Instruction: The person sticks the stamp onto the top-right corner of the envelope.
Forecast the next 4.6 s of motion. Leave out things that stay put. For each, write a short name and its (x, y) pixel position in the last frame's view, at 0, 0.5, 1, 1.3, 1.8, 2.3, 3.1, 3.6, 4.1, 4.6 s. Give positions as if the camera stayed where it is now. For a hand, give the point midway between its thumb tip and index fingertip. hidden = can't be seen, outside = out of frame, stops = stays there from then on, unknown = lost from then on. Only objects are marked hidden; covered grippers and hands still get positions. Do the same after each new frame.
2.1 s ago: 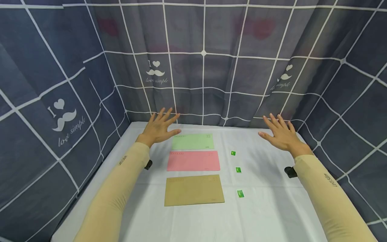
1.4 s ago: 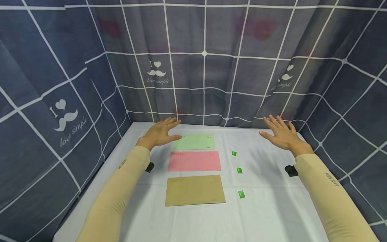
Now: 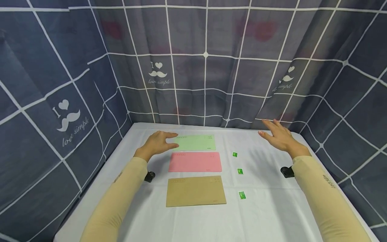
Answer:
left hand: (176, 141) (174, 144) (174, 149) (175, 152) (176, 155) (177, 158) (180, 164) (181, 168) (182, 173) (181, 177)
right hand: (261, 126) (260, 127) (259, 132) (259, 134) (257, 139) (256, 144) (254, 150) (254, 152) (251, 152) (249, 151)

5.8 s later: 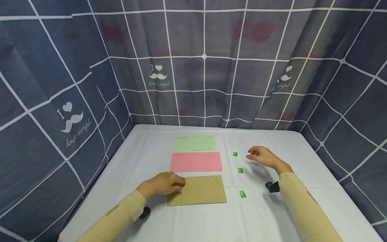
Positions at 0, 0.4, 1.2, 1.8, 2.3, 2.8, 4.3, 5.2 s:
right hand: (247, 155) (246, 154) (245, 156) (245, 158) (243, 160) (243, 162) (240, 172) (238, 176)

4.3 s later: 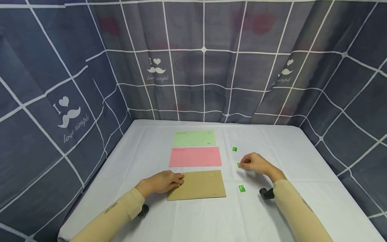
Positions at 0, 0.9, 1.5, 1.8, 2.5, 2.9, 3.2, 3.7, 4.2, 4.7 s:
right hand: (240, 167) (237, 171) (238, 174) (238, 174) (239, 177) (239, 178) (240, 181) (242, 186) (242, 187) (241, 189)

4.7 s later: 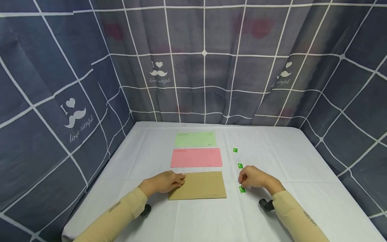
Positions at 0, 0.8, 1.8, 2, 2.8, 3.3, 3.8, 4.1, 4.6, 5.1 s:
green postage stamp with white border: (242, 190) (241, 189) (240, 188) (240, 188) (240, 187) (239, 187) (238, 186) (238, 186) (236, 184) (233, 181)
right hand: (241, 188) (241, 188) (240, 186) (240, 186) (240, 186) (238, 185) (238, 185) (238, 185) (236, 183) (234, 181)

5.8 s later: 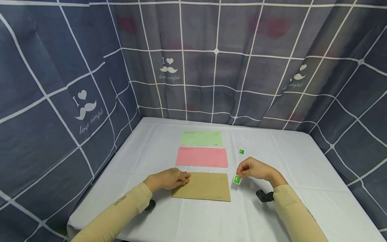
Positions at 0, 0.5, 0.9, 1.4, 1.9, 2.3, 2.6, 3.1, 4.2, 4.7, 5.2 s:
green postage stamp with white border: (237, 179) (234, 179) (234, 179) (232, 177) (230, 178) (228, 177) (227, 176) (226, 176) (224, 175) stops
right hand: (238, 179) (235, 179) (234, 178) (233, 176) (231, 176) (229, 176) (228, 175) (227, 176) (224, 174) stops

